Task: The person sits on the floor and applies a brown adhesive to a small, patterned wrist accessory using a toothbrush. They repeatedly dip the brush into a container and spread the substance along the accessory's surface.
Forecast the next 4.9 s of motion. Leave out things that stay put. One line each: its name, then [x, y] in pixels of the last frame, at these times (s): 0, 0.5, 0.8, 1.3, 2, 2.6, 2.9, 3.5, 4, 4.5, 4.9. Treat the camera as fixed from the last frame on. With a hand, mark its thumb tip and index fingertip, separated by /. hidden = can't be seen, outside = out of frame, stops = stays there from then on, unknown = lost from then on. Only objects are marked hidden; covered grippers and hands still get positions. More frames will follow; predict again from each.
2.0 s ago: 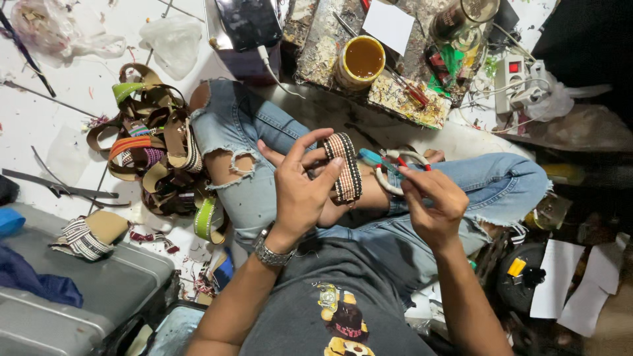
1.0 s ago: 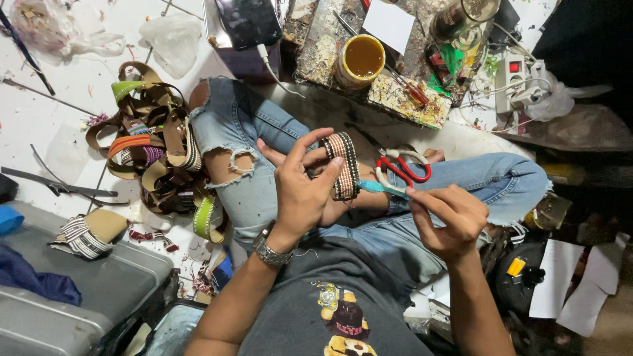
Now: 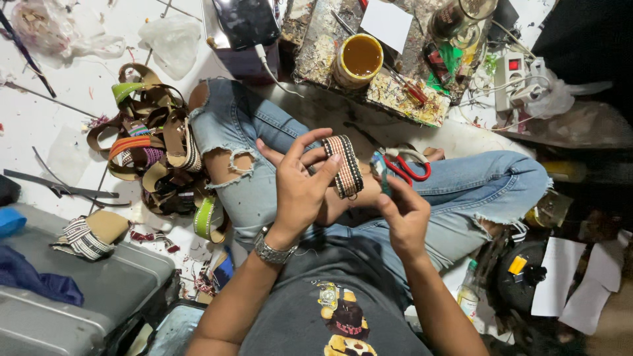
patterned woven wristband: [344, 165] [343, 154] [338, 160] [338, 160] [342, 160] [340, 158] [342, 160] [336, 157] [333, 155] [365, 182] [374, 163]
teal toothbrush: [383, 176] [377, 157] [371, 172] [382, 170] [387, 166] [385, 181] [385, 166] [383, 182] [403, 177] [413, 147] [439, 147]
left hand: [337, 157]/[326, 129] [342, 159]/[330, 131] [335, 155]/[322, 127] [336, 159]/[324, 131] [338, 160]/[327, 131] [336, 160]/[324, 130] [339, 162]/[327, 131] [333, 157]/[316, 125] [327, 157]/[304, 118] [358, 205]/[360, 139] [354, 209]/[345, 140]
right hand: [378, 195]/[380, 178] [377, 176]/[369, 167] [384, 180]/[374, 172] [396, 178]/[392, 169] [408, 176]/[405, 165] [409, 186]/[404, 179] [410, 177]/[403, 165] [402, 187]/[398, 179] [411, 185]/[403, 174] [429, 163]/[400, 128] [447, 173]/[414, 131]

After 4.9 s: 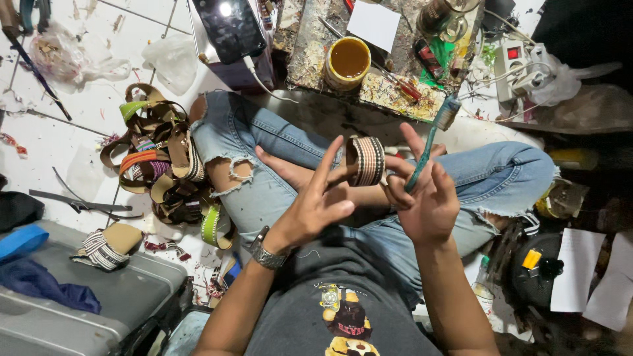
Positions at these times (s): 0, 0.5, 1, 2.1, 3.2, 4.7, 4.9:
patterned woven wristband: [366, 161] [332, 145] [331, 144] [352, 151] [322, 163] [324, 152] [327, 152]
teal toothbrush: [430, 141] [440, 168] [404, 157] [421, 137] [384, 102] [388, 109] [427, 102]
left hand: [348, 209]/[336, 141] [313, 166]/[309, 117] [288, 181]/[275, 128] [284, 179]/[296, 150] [323, 154]/[318, 150] [327, 147]/[324, 144] [326, 146]/[324, 145]
right hand: [439, 167]/[405, 128] [414, 180]/[415, 150] [381, 167]/[373, 143] [381, 144]/[388, 124] [399, 123]/[398, 101] [403, 133]/[403, 117] [433, 131]/[430, 113]

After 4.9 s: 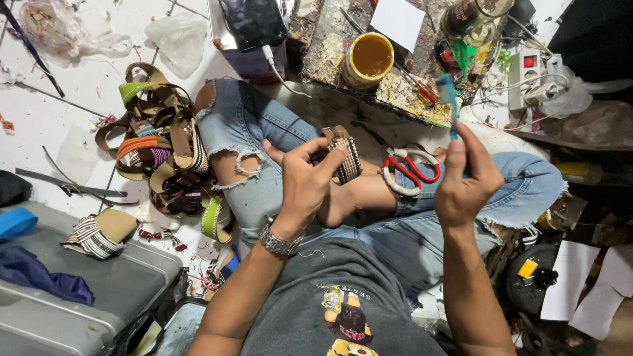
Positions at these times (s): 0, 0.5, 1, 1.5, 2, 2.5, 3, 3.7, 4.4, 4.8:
patterned woven wristband: [343, 155] [355, 176] [359, 178] [360, 179] [356, 177] [354, 174] [354, 178] [353, 175] stops
teal toothbrush: [452, 111] [389, 166] [395, 177] [395, 176] [397, 172] [399, 183] [398, 174] [397, 187] stops
left hand: [344, 149]/[341, 148] [357, 162]/[352, 161] [360, 163]/[357, 162] [361, 164]/[358, 165] [360, 162]/[349, 160] [359, 160]/[346, 159] [358, 161]/[350, 162] [353, 158]/[345, 156] [354, 158]/[347, 155] [347, 154]/[342, 151]
right hand: [456, 142]/[454, 123] [398, 178]/[394, 164] [399, 184]/[397, 171] [403, 187]/[399, 174] [417, 181]/[415, 172] [423, 190]/[417, 181] [421, 181]/[416, 174] [417, 196]/[411, 184] [425, 192]/[419, 185] [424, 198]/[418, 189]

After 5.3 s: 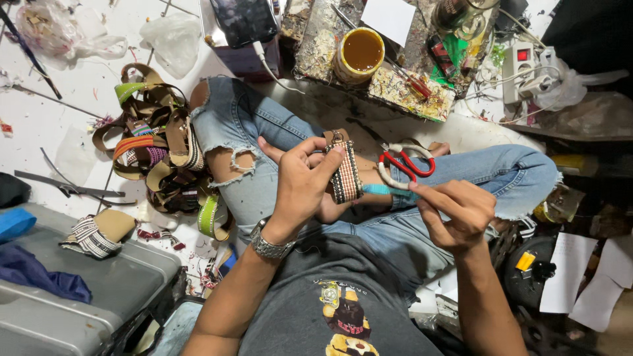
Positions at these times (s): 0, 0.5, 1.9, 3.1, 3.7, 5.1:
patterned woven wristband: [342, 168] [342, 170] [333, 153] [343, 162] [340, 161] [335, 159]
teal toothbrush: [392, 192] [419, 193] [395, 66] [383, 155] [386, 174] [390, 192]
right hand: [418, 195]/[413, 188] [401, 207]/[397, 184] [424, 91]/[413, 80] [394, 167]/[394, 155] [408, 181]/[404, 174] [407, 198]/[400, 189]

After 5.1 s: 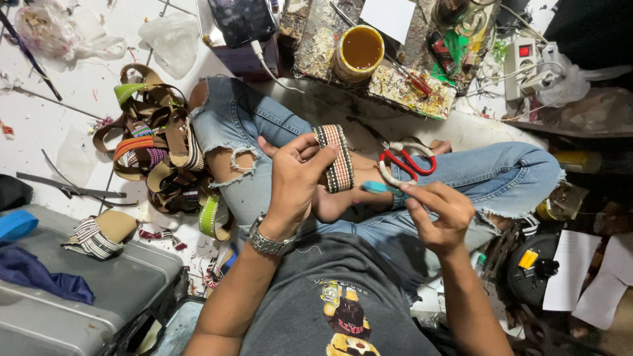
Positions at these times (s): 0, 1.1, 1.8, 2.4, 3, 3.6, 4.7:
teal toothbrush: [391, 191] [397, 65] [398, 103] [379, 170] [384, 173] [385, 178] [386, 160]
left hand: [340, 144]/[337, 135] [340, 154]/[332, 136] [333, 144]/[324, 128] [336, 149]/[330, 134] [338, 149]/[332, 135] [337, 146]/[333, 132] [346, 154]/[342, 137]
right hand: [408, 196]/[401, 188] [418, 88]/[409, 75] [416, 121]/[410, 111] [386, 177]/[383, 165] [406, 180]/[402, 173] [396, 187]/[391, 177] [365, 182]/[366, 175]

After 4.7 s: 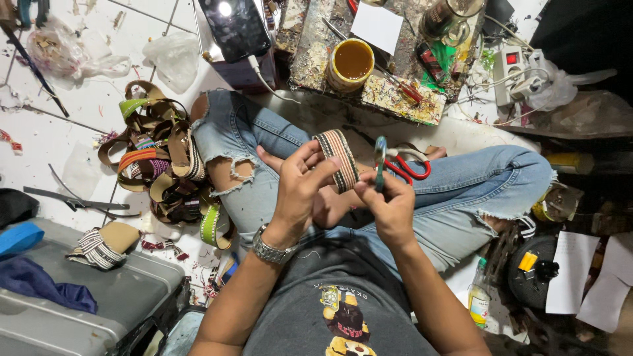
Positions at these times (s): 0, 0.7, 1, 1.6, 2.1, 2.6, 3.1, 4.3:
patterned woven wristband: [337, 160] [331, 157] [332, 161] [321, 150] [321, 153] [324, 154] stops
teal toothbrush: [380, 164] [375, 172] [377, 163] [394, 170] [380, 72] [388, 84] [379, 162] [375, 176]
left hand: [339, 158]/[336, 142] [336, 156]/[334, 152] [337, 159]/[332, 154] [324, 151]/[321, 145] [326, 153]/[322, 149] stops
right hand: [360, 187]/[361, 179] [381, 177]/[373, 167] [388, 170]/[385, 158] [409, 177]/[401, 168] [397, 86]/[397, 82] [406, 99]/[406, 95] [387, 172]/[385, 160] [398, 180]/[395, 175]

